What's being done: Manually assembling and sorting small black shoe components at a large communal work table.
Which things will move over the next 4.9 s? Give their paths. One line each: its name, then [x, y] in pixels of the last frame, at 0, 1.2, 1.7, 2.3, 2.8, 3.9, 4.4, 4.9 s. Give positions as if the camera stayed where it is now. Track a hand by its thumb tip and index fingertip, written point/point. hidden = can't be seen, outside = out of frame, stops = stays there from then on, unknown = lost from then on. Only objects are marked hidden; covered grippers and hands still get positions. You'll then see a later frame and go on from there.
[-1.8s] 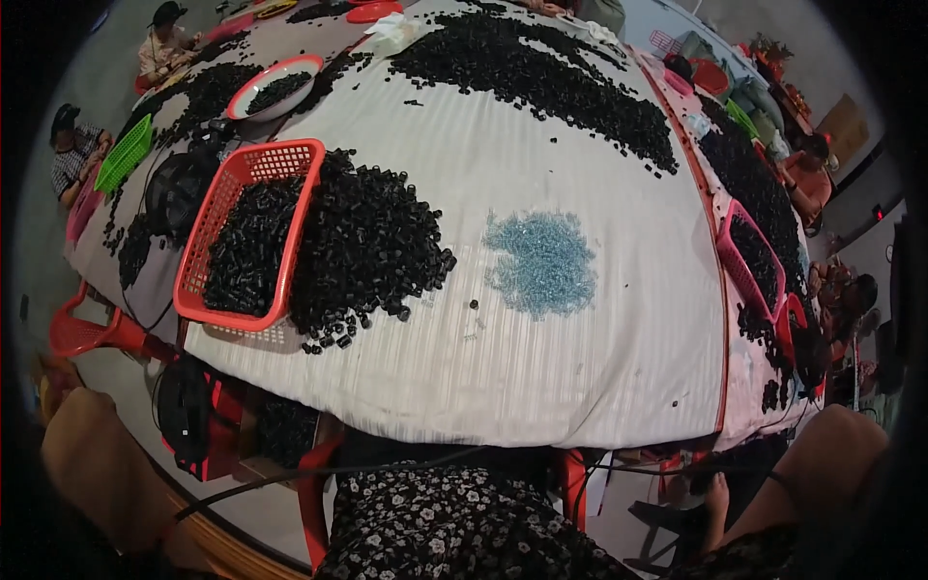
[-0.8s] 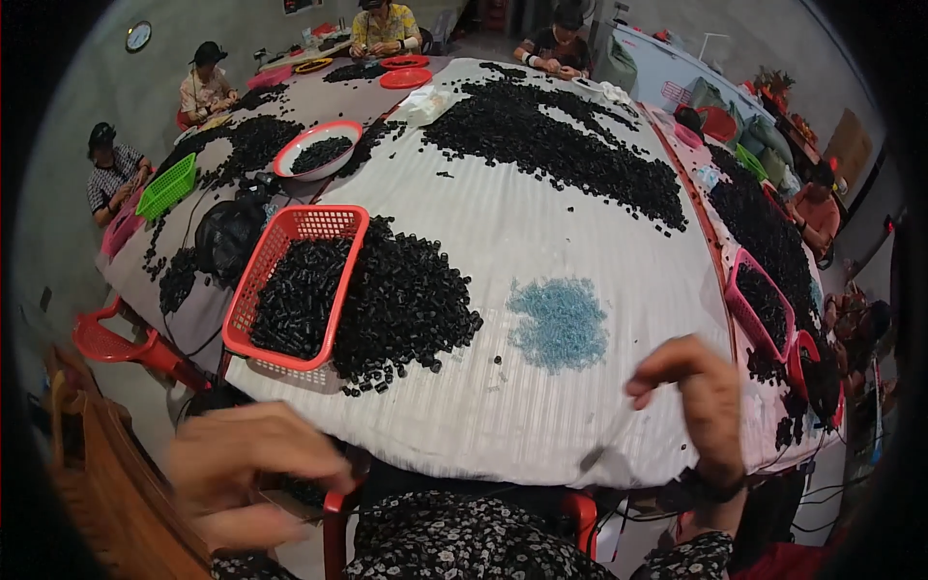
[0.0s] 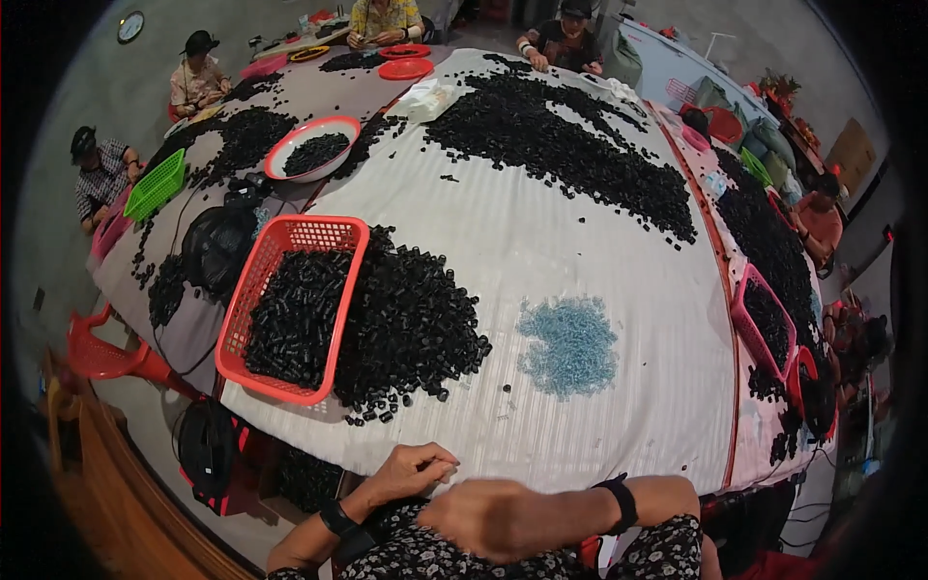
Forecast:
left hand: [451, 467]/[457, 463] [467, 431]/[466, 425] [487, 397]/[489, 387] [507, 401]/[507, 394] [468, 353]/[478, 328] [462, 349]/[470, 341] outside [658, 455]/[663, 440]
right hand: [455, 534]/[428, 521] [717, 426]/[739, 404] [514, 410]/[511, 404] [528, 402]/[531, 397] [520, 388]/[518, 388] [516, 384]/[514, 386] [513, 388]/[516, 379] [759, 557]/[766, 502]

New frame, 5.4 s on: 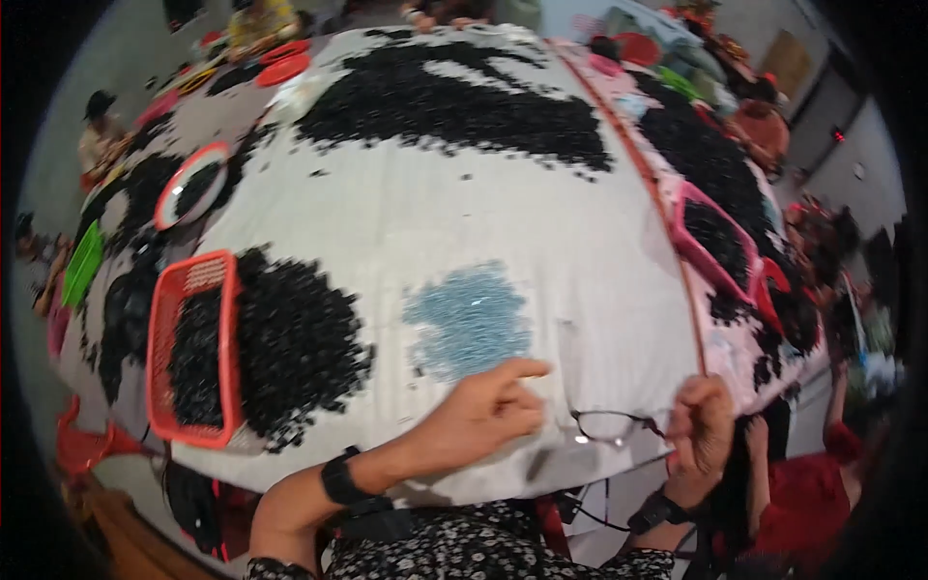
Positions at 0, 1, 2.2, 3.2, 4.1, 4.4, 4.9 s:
dark-framed eyeglasses: [612, 425] [709, 356] [702, 378] stops
left hand: [541, 412]/[550, 381] [398, 444]/[399, 433] [408, 396]/[410, 383] [374, 390]/[378, 376] [398, 409]/[402, 404] [405, 383]/[408, 375] [373, 376]/[378, 364]
right hand: [705, 397]/[692, 404] [689, 377]/[693, 371] [526, 420]/[525, 416] [436, 419]/[440, 418] [444, 405]/[440, 402] [444, 405]/[441, 402] [440, 411]/[445, 412]

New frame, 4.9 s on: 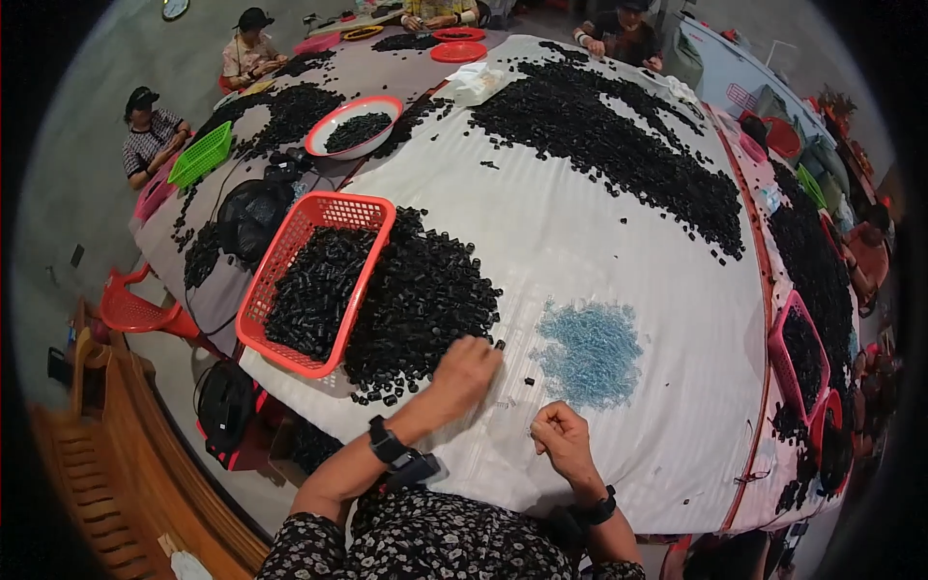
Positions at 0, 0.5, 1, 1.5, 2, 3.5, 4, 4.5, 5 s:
left hand: [487, 368]/[497, 360] [476, 365]/[481, 363] [496, 350]/[500, 346] [494, 362]/[489, 351] [473, 427]/[474, 419] [497, 407]/[501, 402] [479, 356]/[494, 345] [464, 361]/[470, 352] [493, 405]/[501, 403]
right hand: [534, 423]/[537, 425] [531, 422]/[532, 421] [531, 422]/[532, 423] [533, 421]/[534, 423] [530, 410]/[535, 412] [525, 402]/[529, 403] [526, 403]/[530, 404] unknown

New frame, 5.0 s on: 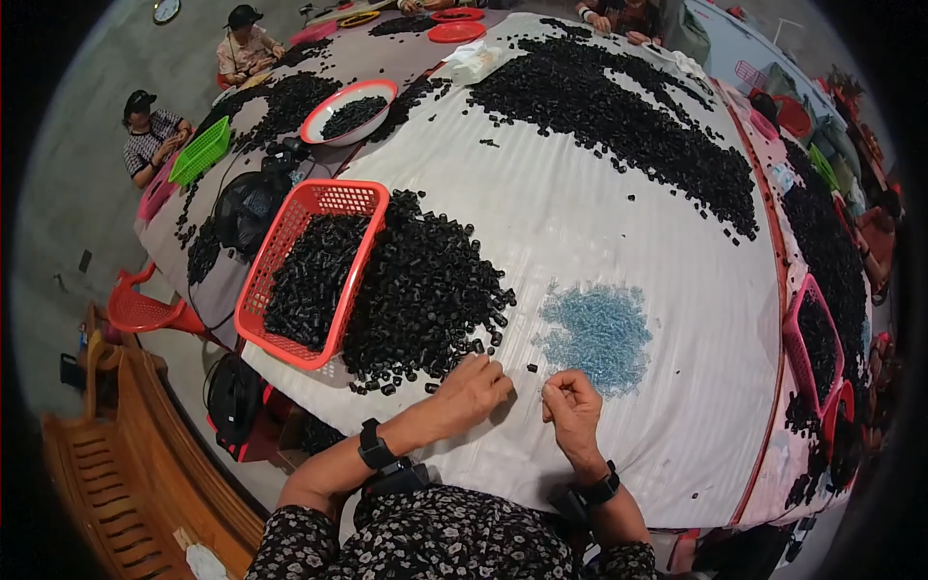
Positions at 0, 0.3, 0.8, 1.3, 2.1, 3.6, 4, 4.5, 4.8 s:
black cylindrical plastic component: [432, 387] [432, 387] [432, 387] [432, 387] hidden [441, 460] [422, 432] [417, 418] [426, 417]
left hand: [496, 393]/[503, 391] [500, 397]/[506, 392] [410, 343]/[410, 328] [437, 342]/[436, 326] [472, 411]/[471, 400] [458, 467]/[468, 463] [445, 439]/[457, 436] [446, 419]/[457, 419] [451, 417]/[461, 416]
right hand: [546, 388]/[548, 386] [549, 386]/[550, 385] [559, 387]/[562, 387] [553, 403]/[559, 403] [552, 388]/[556, 389] [466, 471]/[483, 468] [514, 404]/[514, 397] [517, 397]/[522, 392] [524, 401]/[529, 402]

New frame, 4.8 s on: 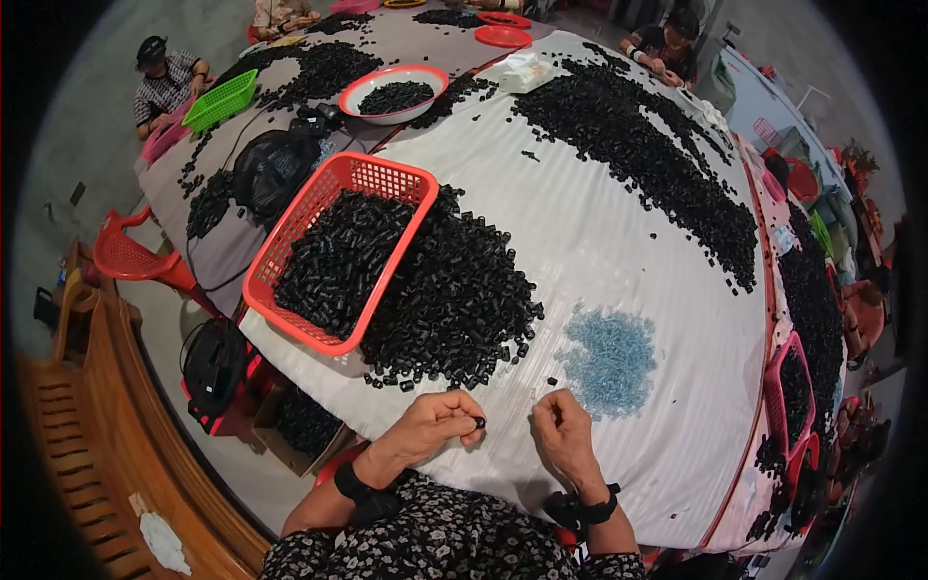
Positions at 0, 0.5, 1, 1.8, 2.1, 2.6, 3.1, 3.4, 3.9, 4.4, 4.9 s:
small black plastic cap: [551, 381] [553, 384] [547, 400] [503, 416] [504, 415] [507, 413] [509, 410] stops
black cylindrical plastic component: [480, 422] [482, 422] [489, 416] [496, 413] [497, 416] [502, 413] [503, 411] [504, 415] stops
left hand: [473, 421]/[482, 420] [476, 420]/[484, 420] [483, 414]/[491, 414] [491, 418]/[495, 412] [493, 419]/[495, 412] [495, 412]/[498, 413] [502, 413]/[501, 412] stops
right hand: [537, 411]/[542, 413] [556, 390]/[560, 383] [549, 404]/[549, 396] [507, 421]/[507, 414] [508, 417]/[509, 411] [514, 411]/[511, 410] [515, 409]/[514, 405] [514, 412]/[517, 407] stops

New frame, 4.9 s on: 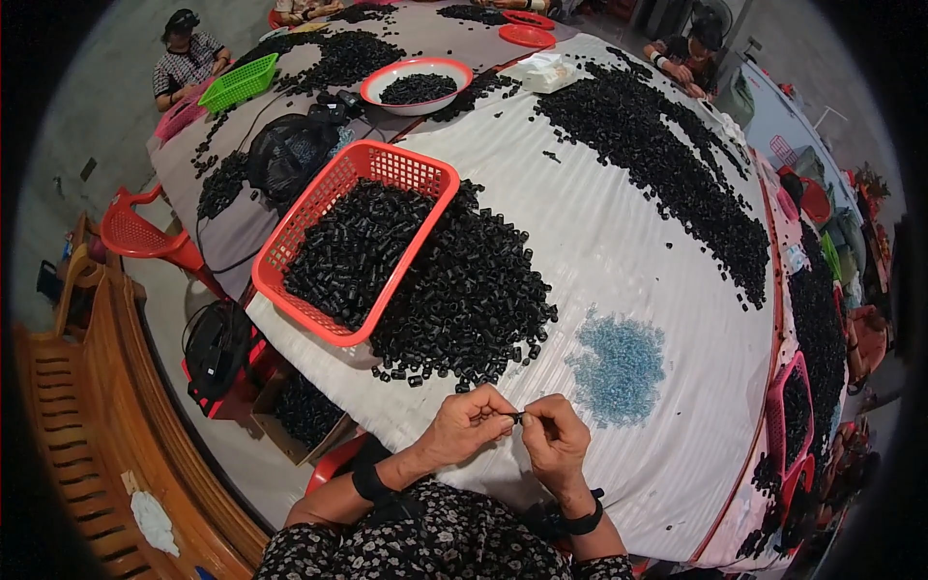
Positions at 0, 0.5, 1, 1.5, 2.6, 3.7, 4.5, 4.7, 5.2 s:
left hand: [509, 420]/[511, 416] [508, 421]/[510, 417] [509, 420]/[512, 417] [509, 417]/[510, 416] [510, 424]/[501, 426] [503, 417]/[495, 419] [498, 413]/[496, 413] [497, 417]/[495, 417] [499, 403]/[500, 406]
right hand: [525, 417]/[528, 415] [523, 419]/[525, 416] [527, 418]/[528, 414] [525, 416]/[525, 411] [494, 445]/[509, 414] [493, 432]/[502, 407] [490, 419]/[509, 396] [492, 423]/[503, 406] [495, 416]/[513, 389]

